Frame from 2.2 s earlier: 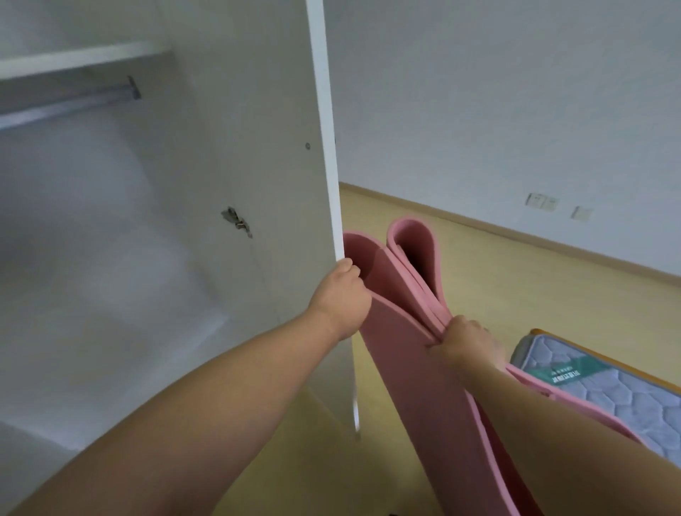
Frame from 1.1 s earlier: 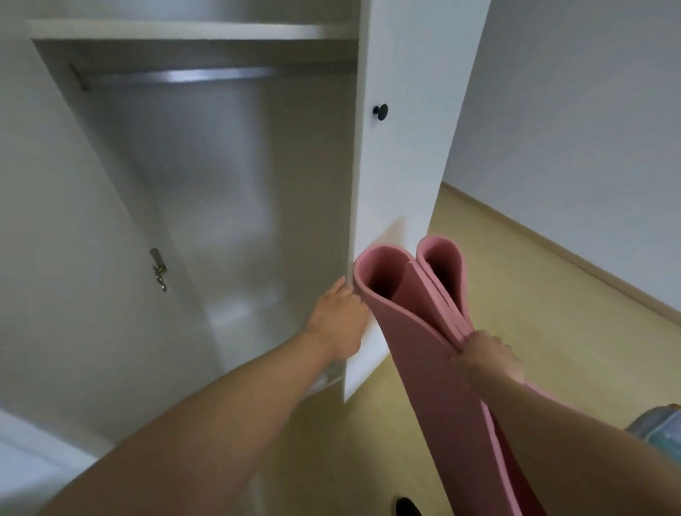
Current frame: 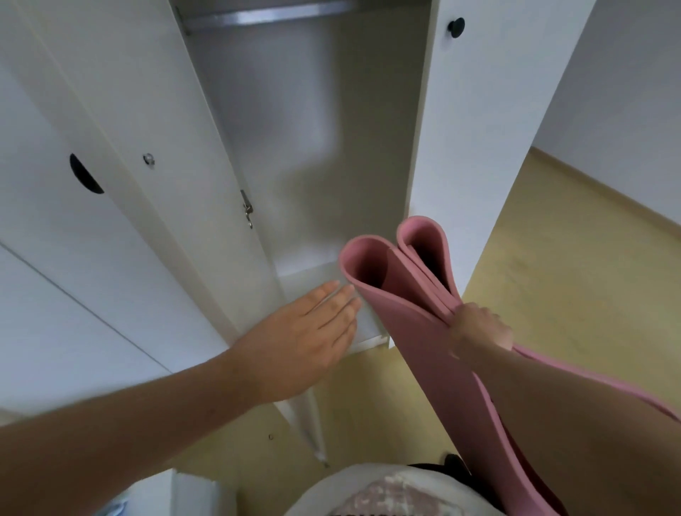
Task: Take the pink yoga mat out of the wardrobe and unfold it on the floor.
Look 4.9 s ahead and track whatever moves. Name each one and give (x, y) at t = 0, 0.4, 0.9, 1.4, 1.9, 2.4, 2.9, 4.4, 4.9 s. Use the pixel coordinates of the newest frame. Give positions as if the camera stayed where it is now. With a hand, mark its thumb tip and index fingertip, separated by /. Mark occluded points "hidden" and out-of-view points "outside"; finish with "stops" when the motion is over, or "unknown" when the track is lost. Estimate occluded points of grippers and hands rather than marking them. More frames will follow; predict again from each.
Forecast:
pink yoga mat: (447, 356) (439, 353) (464, 365) (531, 379) (554, 369) (586, 326) (599, 286) outside outside
white wardrobe door with black knob: (484, 138) (484, 138) (484, 138) (484, 138) (484, 138) (531, 61) (497, 75) (520, 104) hidden
white wardrobe door with black knob: (160, 181) (169, 187) (256, 180) (308, 161) (334, 150) (359, 138) (373, 210) hidden hidden
left hand: (331, 332)/(350, 305) (323, 340)/(338, 318) (400, 312)/(414, 293) (444, 272)/(465, 256) (462, 223)/(473, 216) (444, 181)/(444, 179) (440, 156)/(442, 142) outside/(661, 206) outside
right hand: (468, 339)/(465, 325) (467, 347)/(465, 327) (493, 364)/(499, 343) (566, 361)/(572, 352) (594, 360)/(602, 353) (622, 315)/(632, 312) (622, 273)/(637, 272) outside outside

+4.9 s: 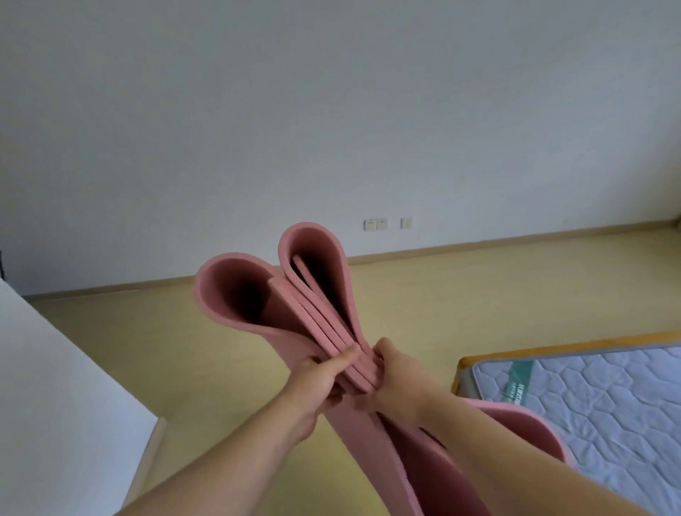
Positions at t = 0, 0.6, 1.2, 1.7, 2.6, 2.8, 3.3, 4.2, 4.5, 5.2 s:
pink yoga mat: (346, 356) (354, 295) (426, 217) (465, 189) (554, 180) (573, 173) (603, 165) (613, 197) (597, 227) (582, 253)
left hand: (363, 349)/(360, 361) (352, 249)/(357, 263) (430, 199)/(426, 204) (448, 165)/(447, 168) (552, 153)/(547, 155) (570, 147)/(566, 149) (603, 145)/(600, 148) (602, 182)/(594, 182) (586, 216)/(580, 216) (569, 250)/(561, 237)
right hand: (353, 400)/(374, 368) (357, 263)/(372, 273) (442, 197)/(440, 207) (516, 163)/(512, 175) (616, 176)/(604, 185) (637, 172)/(624, 179) (643, 169)/(635, 176) (630, 210)/(625, 213) (610, 241)/(606, 243) (610, 279)/(606, 282)

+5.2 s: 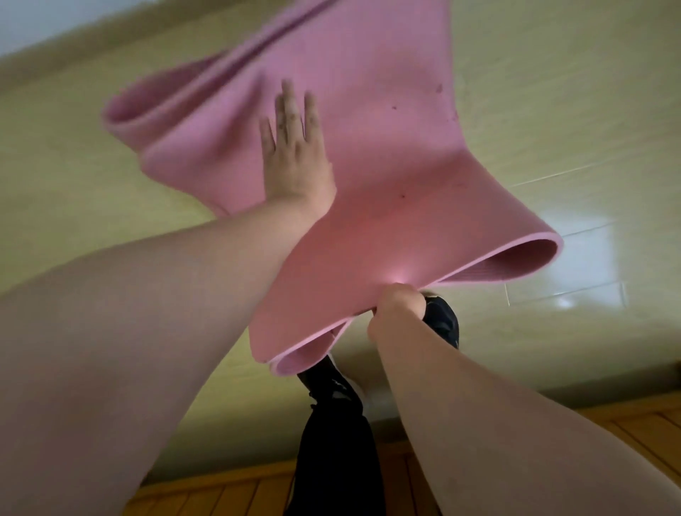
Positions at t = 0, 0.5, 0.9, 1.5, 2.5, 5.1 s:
pink yoga mat: (362, 181) (335, 196) (341, 210) (346, 242) (350, 273) (513, 243)
left hand: (323, 163)/(302, 95) (273, 325)/(285, 352) (312, 317)/(355, 339) (350, 318)/(346, 322) (316, 351)/(323, 343) unknown

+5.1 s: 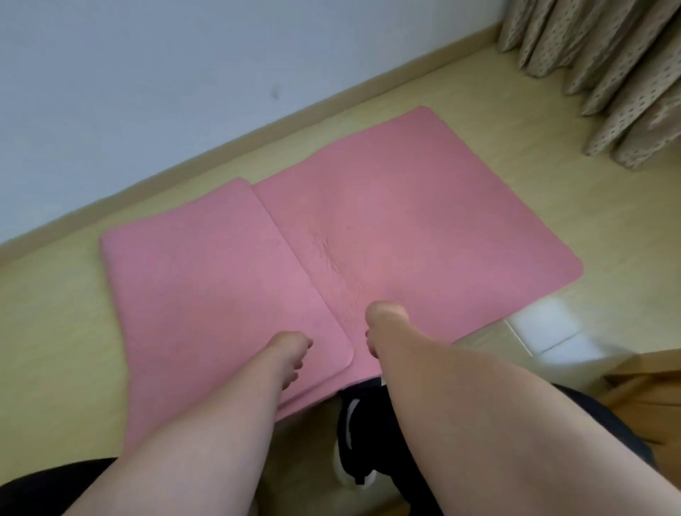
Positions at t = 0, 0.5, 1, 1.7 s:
pink yoga mat: (319, 261) (296, 277) (295, 282) (277, 301)

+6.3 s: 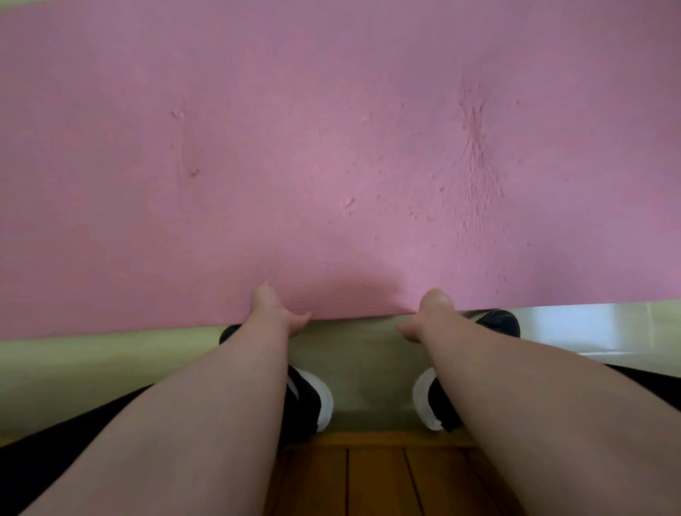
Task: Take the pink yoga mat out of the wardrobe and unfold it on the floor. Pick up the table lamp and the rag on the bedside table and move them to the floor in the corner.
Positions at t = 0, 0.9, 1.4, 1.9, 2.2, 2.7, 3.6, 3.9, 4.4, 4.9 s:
pink yoga mat: (340, 160) (328, 100) (335, 83) (335, 83) (335, 83) (335, 83) (335, 83) (335, 83) (335, 83) hidden
left hand: (274, 279)/(288, 286) (253, 223)/(261, 219) (275, 208)/(275, 230) (306, 260)/(298, 253) (297, 376)/(290, 344) unknown
right hand: (421, 298)/(409, 304) (412, 212)/(393, 222) (421, 204)/(405, 223) (449, 265)/(421, 279) (450, 365)/(431, 349) unknown

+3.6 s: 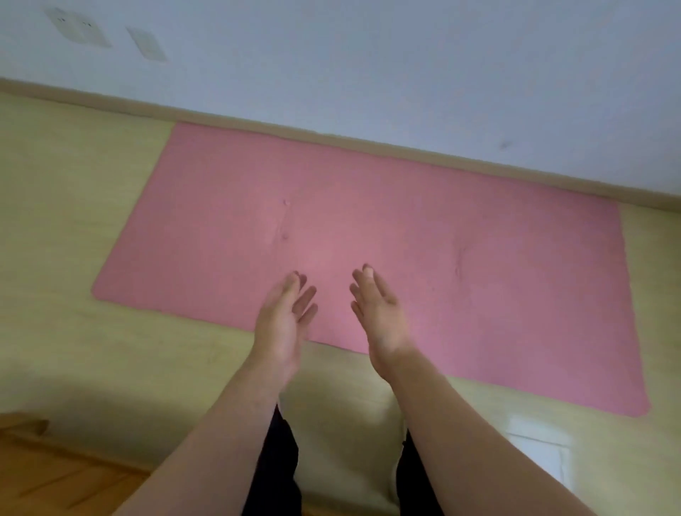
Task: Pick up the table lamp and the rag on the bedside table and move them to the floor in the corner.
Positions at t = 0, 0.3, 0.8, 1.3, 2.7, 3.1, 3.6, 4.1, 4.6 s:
left hand: (297, 279)/(300, 275) outside unknown
right hand: (363, 268)/(363, 266) outside/(153, 19) unknown

